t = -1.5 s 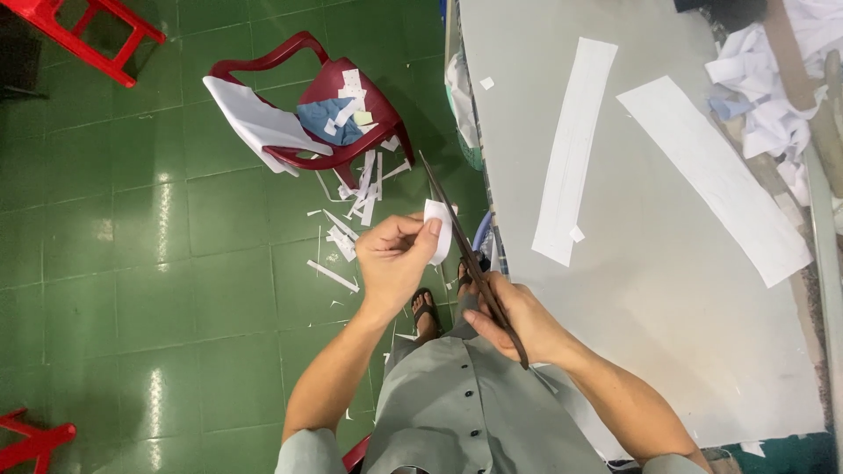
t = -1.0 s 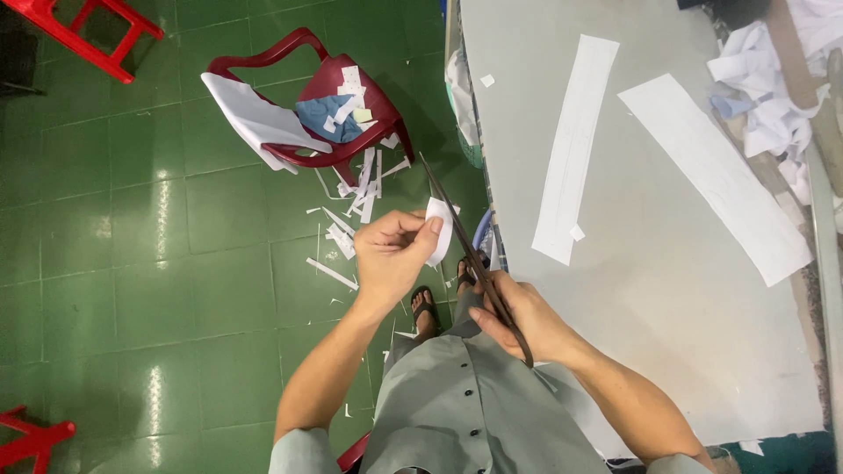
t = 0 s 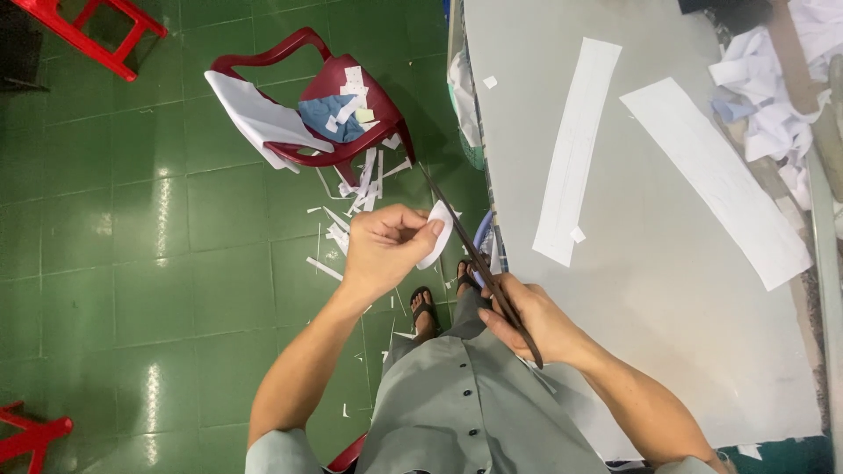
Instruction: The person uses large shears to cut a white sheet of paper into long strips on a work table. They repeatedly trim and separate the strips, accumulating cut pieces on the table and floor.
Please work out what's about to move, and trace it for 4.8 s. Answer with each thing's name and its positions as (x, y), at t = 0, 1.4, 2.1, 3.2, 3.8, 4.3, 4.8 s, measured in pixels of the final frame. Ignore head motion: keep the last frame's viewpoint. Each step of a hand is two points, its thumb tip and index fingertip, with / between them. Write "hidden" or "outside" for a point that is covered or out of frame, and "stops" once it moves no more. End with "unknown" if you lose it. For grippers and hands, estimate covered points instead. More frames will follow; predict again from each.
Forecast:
large dark shears: (482, 269) (484, 272) (484, 261) (823, 203) outside (605, 88) (571, 178)
narrow white strip with rounded ends: (439, 233) (435, 236) (434, 229) (623, 196) (586, 124) (558, 113) (546, 141)
long white paper strip: (574, 150) (574, 150) (574, 150) (597, 107) (635, 107) stops
left hand: (435, 228)/(430, 238) (433, 233)/(426, 237) (430, 222)/(426, 223) (586, 150)/(605, 125) (553, 187)/(556, 198) (509, 216)/(509, 224) (494, 138)/(501, 137)
right hand: (487, 318)/(485, 309) (490, 320)/(490, 317) (494, 311)/(493, 305) (696, 222)/(743, 225) (671, 15)/(707, 4) (574, 111)/(597, 111) (538, 187)/(549, 195)

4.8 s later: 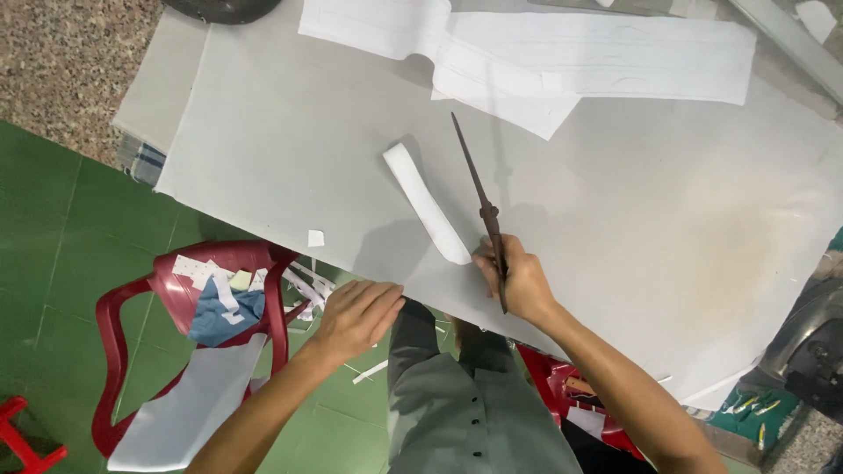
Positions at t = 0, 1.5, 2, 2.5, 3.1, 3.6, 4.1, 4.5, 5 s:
large dark shears: (487, 211) (518, 222) (519, 275) (517, 348) (503, 333) (499, 328) (544, 284) (532, 207) (521, 319)
narrow white strip with rounded ends: (425, 204) (438, 220) (427, 200) stops
left hand: (400, 300)/(403, 290) (440, 273)/(438, 211) (454, 295)/(450, 239) (463, 303)/(456, 247) (461, 299)/(457, 247) (461, 300)/(459, 248) (474, 302)/(474, 245) (473, 306)/(485, 253) (464, 301)/(458, 247)
right hand: (476, 260)/(489, 245) (503, 272)/(517, 260) (516, 329)/(514, 319) (521, 398)/(518, 404) (506, 382)/(497, 370) (496, 373)/(507, 382) (522, 334)/(531, 323) (500, 256)/(521, 248) (521, 374)/(526, 367)

